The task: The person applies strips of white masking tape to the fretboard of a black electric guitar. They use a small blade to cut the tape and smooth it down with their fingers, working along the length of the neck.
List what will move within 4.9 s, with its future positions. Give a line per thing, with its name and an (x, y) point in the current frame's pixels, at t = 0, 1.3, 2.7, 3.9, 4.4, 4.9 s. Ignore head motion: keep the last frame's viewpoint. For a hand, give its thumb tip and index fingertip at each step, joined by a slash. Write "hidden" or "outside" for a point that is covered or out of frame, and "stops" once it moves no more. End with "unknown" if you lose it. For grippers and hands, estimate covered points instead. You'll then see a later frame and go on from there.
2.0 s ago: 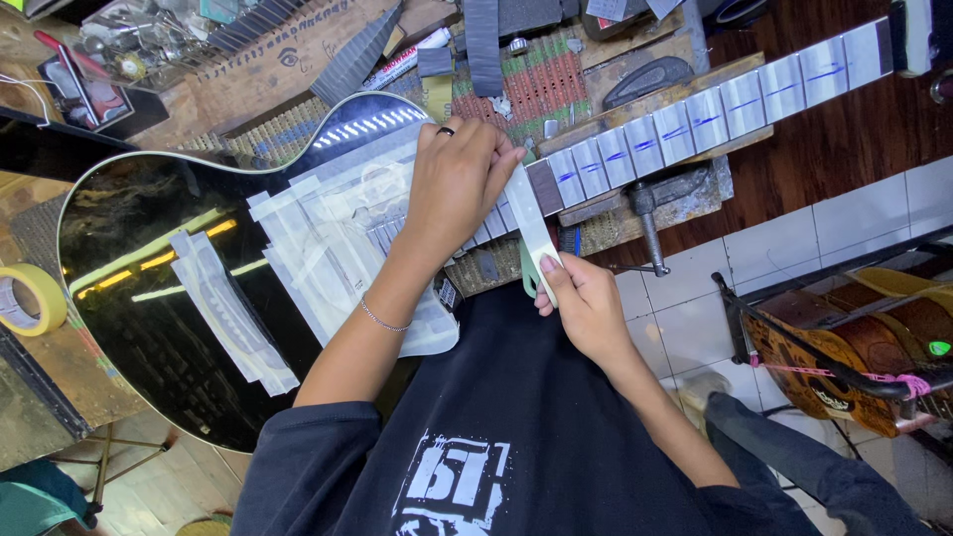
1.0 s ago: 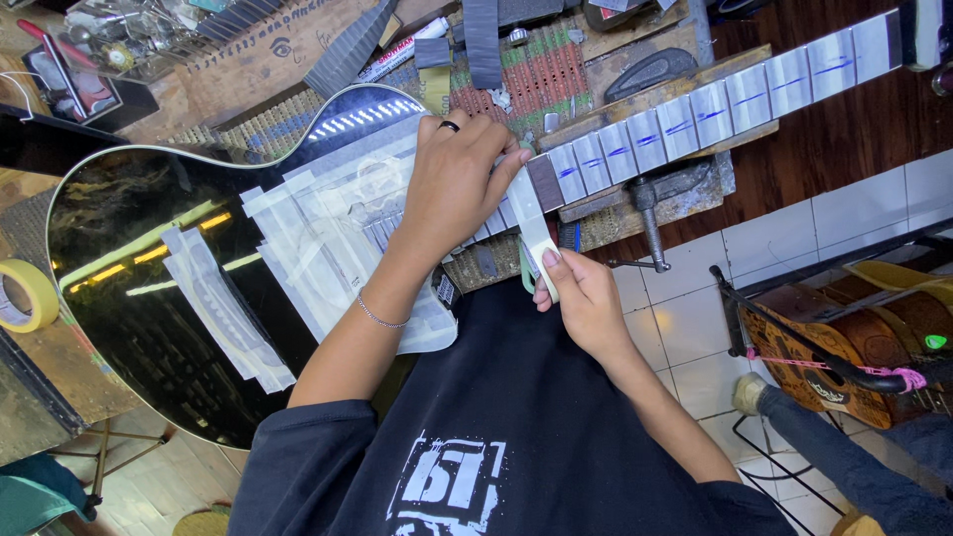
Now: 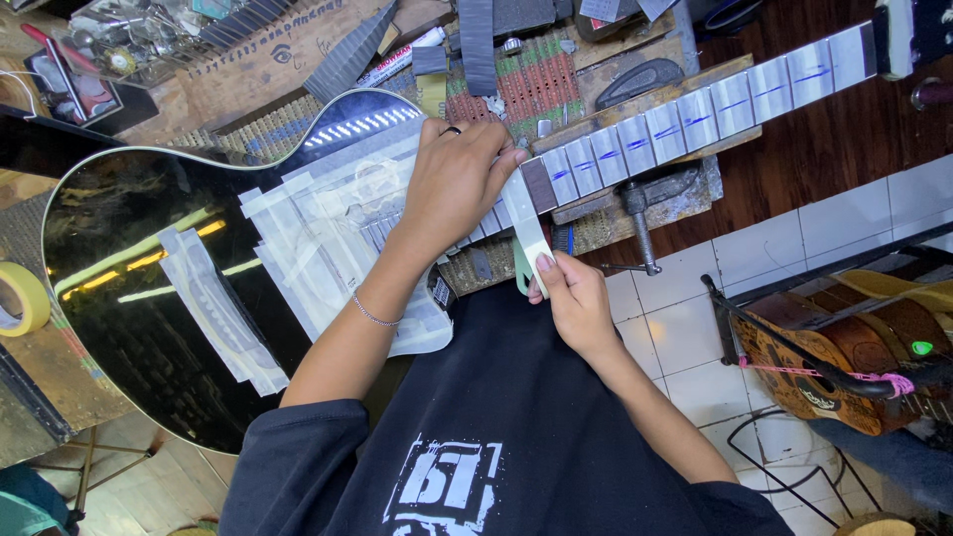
white masking tape roll: (541, 271) (534, 284) (530, 314) (542, 280) (545, 291) (545, 290)
small metal blade: hidden hidden (568, 322) (535, 316) (522, 323) (523, 323)
left hand: (524, 156)/(503, 158) (486, 301)/(481, 270) (549, 344)/(564, 341) (511, 161)/(512, 130) (511, 157)/(496, 152) (511, 160)/(496, 155)
right hand: (542, 253)/(533, 293) (608, 265)/(597, 274) (566, 332)/(555, 313) (550, 303)/(547, 306) (534, 322)/(533, 324) (536, 322)/(536, 322)

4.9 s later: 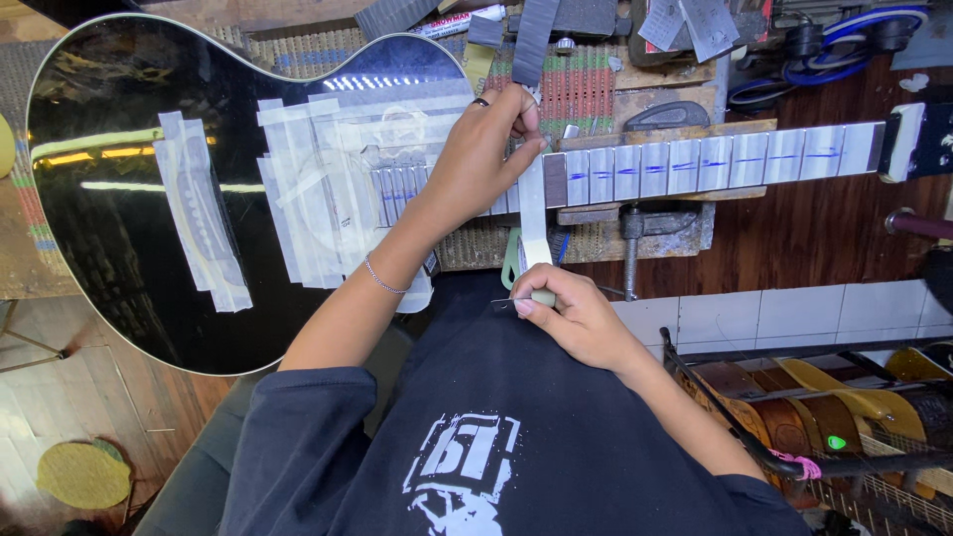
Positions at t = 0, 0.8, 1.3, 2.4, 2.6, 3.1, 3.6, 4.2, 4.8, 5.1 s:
small metal blade: (506, 301) (507, 306) (511, 320) (501, 327) (499, 312) (505, 312) stops
left hand: (539, 144)/(528, 133) (540, 145)/(544, 120) (514, 170)/(506, 158) (521, 156)/(517, 158) (534, 143)/(529, 151) stops
right hand: (519, 302)/(518, 304) (522, 305)/(518, 307) (524, 317)/(521, 321) (514, 328)/(512, 330) (515, 309)/(514, 312) (521, 307)/(520, 310) stops

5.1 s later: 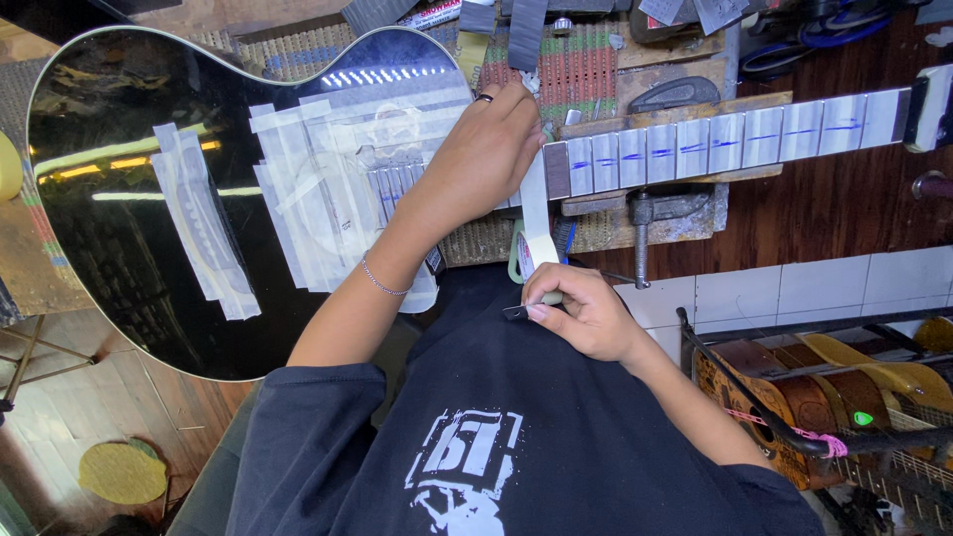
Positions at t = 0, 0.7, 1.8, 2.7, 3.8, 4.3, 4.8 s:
white masking tape roll: (541, 264) (539, 262) (542, 257) (544, 261) (547, 264) (540, 283) (533, 280)
small metal blade: (515, 313) (520, 307) (517, 302) (522, 305) (528, 316) (570, 333) (536, 217)
left hand: (540, 136)/(530, 137) (541, 134)/(529, 138) (541, 130)/(530, 137) (541, 186)/(538, 177) (529, 239)/(537, 227) (531, 254)/(541, 239) (522, 270)/(539, 248)
right hand: (531, 307)/(530, 309) (533, 301)/(535, 304) (532, 300)/(531, 302) (531, 302)/(532, 304) (538, 312)/(538, 312) (572, 329)/(571, 328) (552, 214)/(551, 206)

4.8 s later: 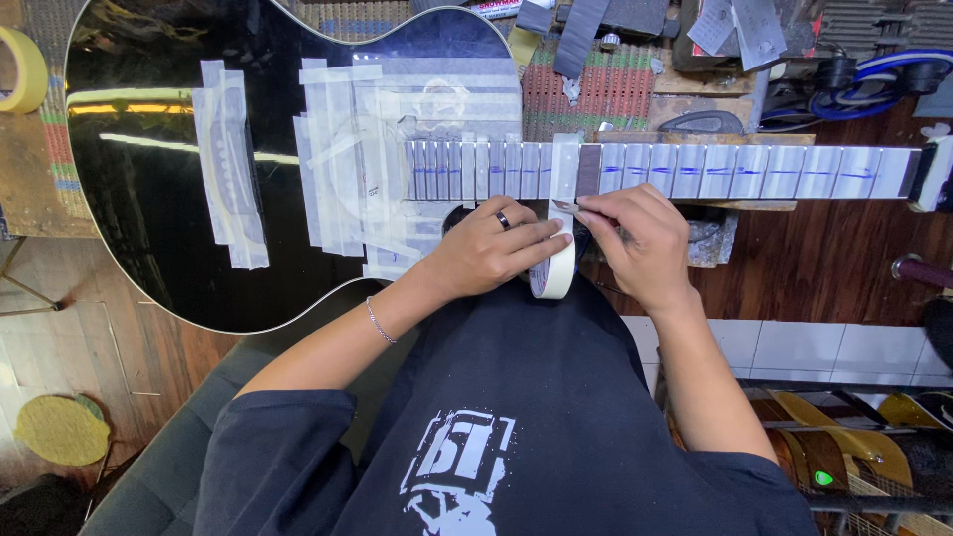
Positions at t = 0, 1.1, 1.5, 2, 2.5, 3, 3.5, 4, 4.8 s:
white masking tape roll: (552, 268) (544, 269) (546, 270) (543, 269) (545, 266) (540, 272) (537, 266) (579, 257) (637, 230)
small metal blade: (566, 207) (555, 207) (552, 206) (554, 209) (562, 211) (591, 216) (603, 254) (633, 265) (699, 264)
left hand: (545, 255)/(562, 239) (544, 254)/(564, 242) (544, 253)/(564, 241) (543, 253)/(563, 240) (543, 253)/(564, 240) (543, 259)/(564, 248) (524, 238)/(533, 225) (550, 243)/(555, 229) (599, 264)/(601, 227)
right hand: (581, 207)/(582, 199) (566, 207)/(566, 207) (563, 206)/(563, 207) (573, 209)/(571, 212) (583, 211)/(581, 214) (604, 223)/(597, 222) (608, 252)/(611, 250) (635, 269)/(634, 287) (704, 268)/(694, 285)

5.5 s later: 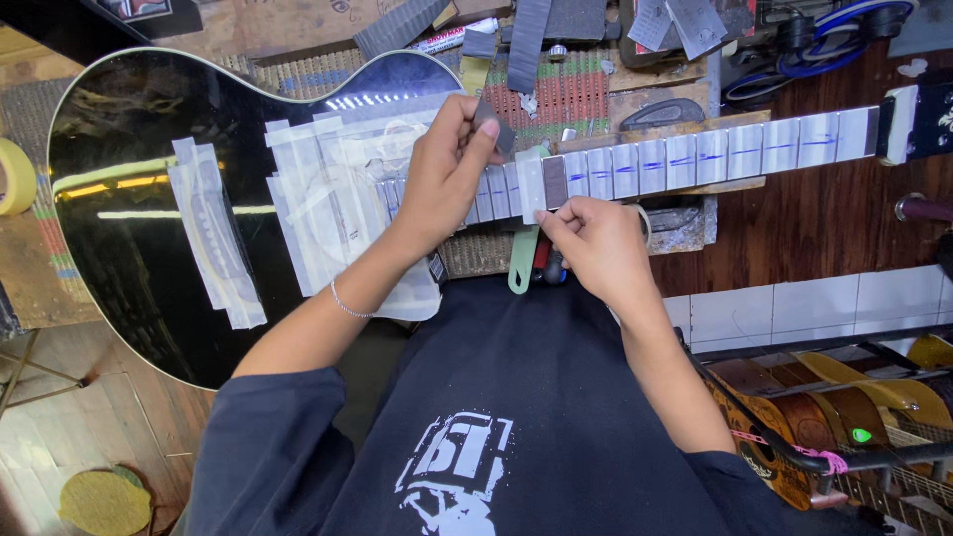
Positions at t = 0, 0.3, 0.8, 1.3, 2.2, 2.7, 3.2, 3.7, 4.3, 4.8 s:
small metal blade: (494, 128) (502, 74) (495, 71) (496, 74) (495, 70) (540, 119) (574, 153) (534, 161) (532, 160) (530, 173)
left hand: (486, 121)/(495, 132) (497, 75)/(495, 88) (491, 70)/(494, 80) (492, 70)/(494, 81) (491, 67)/(493, 79) (534, 123)/(530, 118) (532, 127)/(533, 92) (521, 141)/(540, 101) (522, 142)/(534, 109) (521, 140)/(532, 110)
right hand: (546, 216)/(554, 240) (532, 191)/(559, 222) (531, 158)/(569, 191) (527, 159)/(569, 189) (529, 158)/(562, 188) (555, 160)/(554, 205) (579, 152)/(581, 157) (540, 173)/(541, 152) (537, 171)/(535, 152) (535, 186)/(536, 166)

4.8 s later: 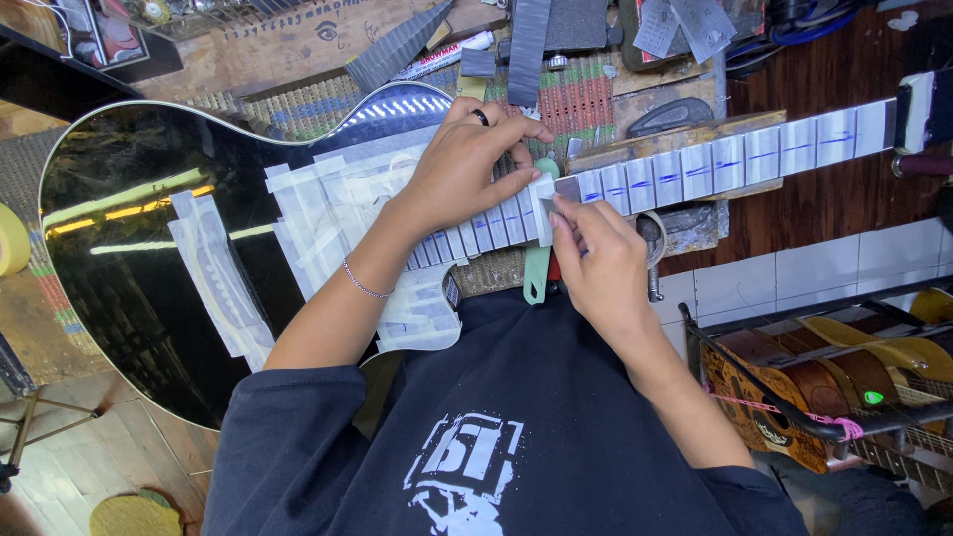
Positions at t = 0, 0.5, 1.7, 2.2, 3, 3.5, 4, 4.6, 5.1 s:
small metal blade: (551, 205) (547, 259) (571, 259) (719, 288) (635, 295) (557, 258) (553, 254) (559, 281) (566, 279)
narrow strip of white masking tape: hidden hidden (545, 214) (537, 147) (515, 150) (536, 167) (541, 170) (498, 167) (340, 230)
left hand: (539, 171)/(548, 140) (540, 173)/(549, 142) (548, 200)/(544, 196) (534, 122)/(534, 113) (517, 148)/(529, 152) (535, 166)/(538, 174) (541, 173)/(538, 180) (498, 191)/(503, 182) (337, 240)/(341, 230)
right hand: (558, 218)/(556, 197) (563, 266)/(557, 247) (583, 266)/(578, 253) (731, 292)/(724, 274) (650, 296)/(641, 282) (567, 271)/(555, 243) (557, 263)/(550, 242) (571, 285)/(555, 268) (577, 275)/(561, 262)

